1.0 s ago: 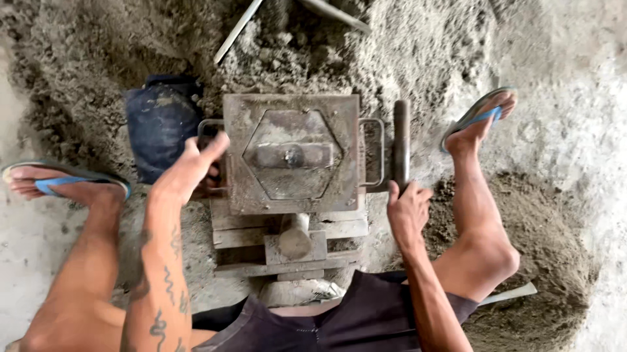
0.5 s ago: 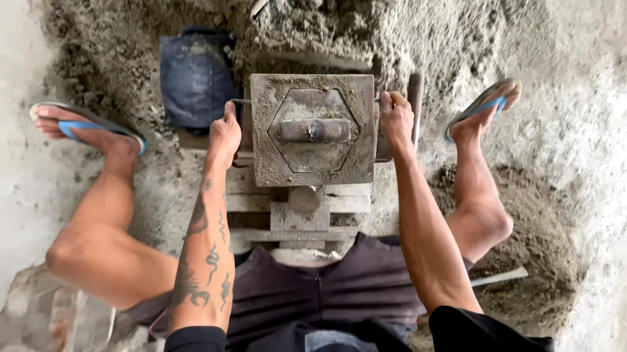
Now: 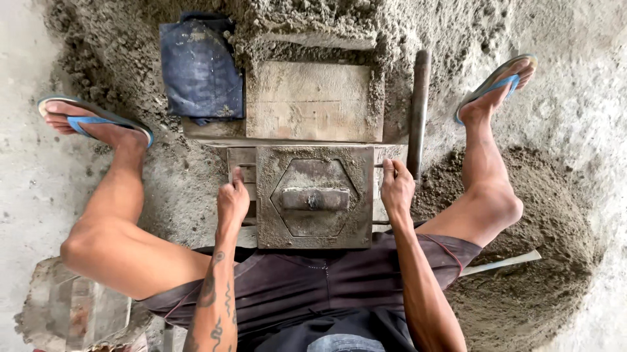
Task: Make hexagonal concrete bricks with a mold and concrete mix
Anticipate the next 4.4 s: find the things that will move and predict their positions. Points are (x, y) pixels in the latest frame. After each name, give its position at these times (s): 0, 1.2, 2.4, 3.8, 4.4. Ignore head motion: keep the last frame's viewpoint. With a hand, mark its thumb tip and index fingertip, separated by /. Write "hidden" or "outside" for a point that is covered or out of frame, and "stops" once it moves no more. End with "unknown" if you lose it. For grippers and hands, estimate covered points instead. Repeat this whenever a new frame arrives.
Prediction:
square metal mold with side handles: (315, 197) (316, 190) (312, 208) (300, 173) (300, 173)
hexagonal metal press lid with handle: (315, 198) (314, 182) (314, 182) (310, 183) (183, 62)
left hand: (242, 173)/(248, 199) (239, 177)/(244, 198) (258, 177)/(258, 195) (336, 209)/(320, 182) (187, 43)/(159, 45)
right hand: (384, 162)/(381, 167) (384, 165)/(383, 179) (359, 182)/(362, 192) (367, 135)/(367, 138) (360, 129)/(360, 136)

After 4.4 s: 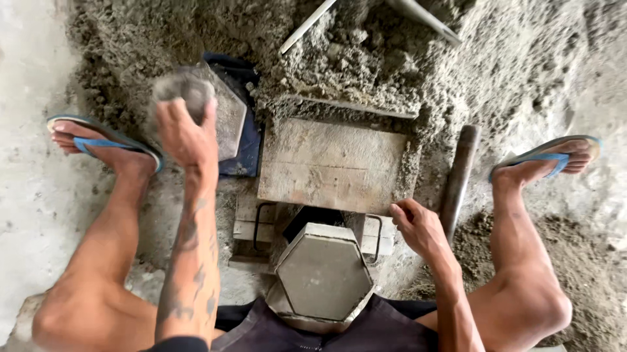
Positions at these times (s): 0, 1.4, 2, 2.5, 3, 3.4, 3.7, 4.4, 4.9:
hexagonal metal press lid with handle: (202, 113) (216, 118) hidden hidden hidden hidden hidden hidden hidden
fresh hexagonal concrete brick: (322, 275) (327, 249) hidden hidden hidden outside outside outside outside
left hand: (209, 98)/(177, 101) (283, 219)/(307, 217) unknown
right hand: (391, 208)/(390, 211) (374, 221)/(389, 199) unknown

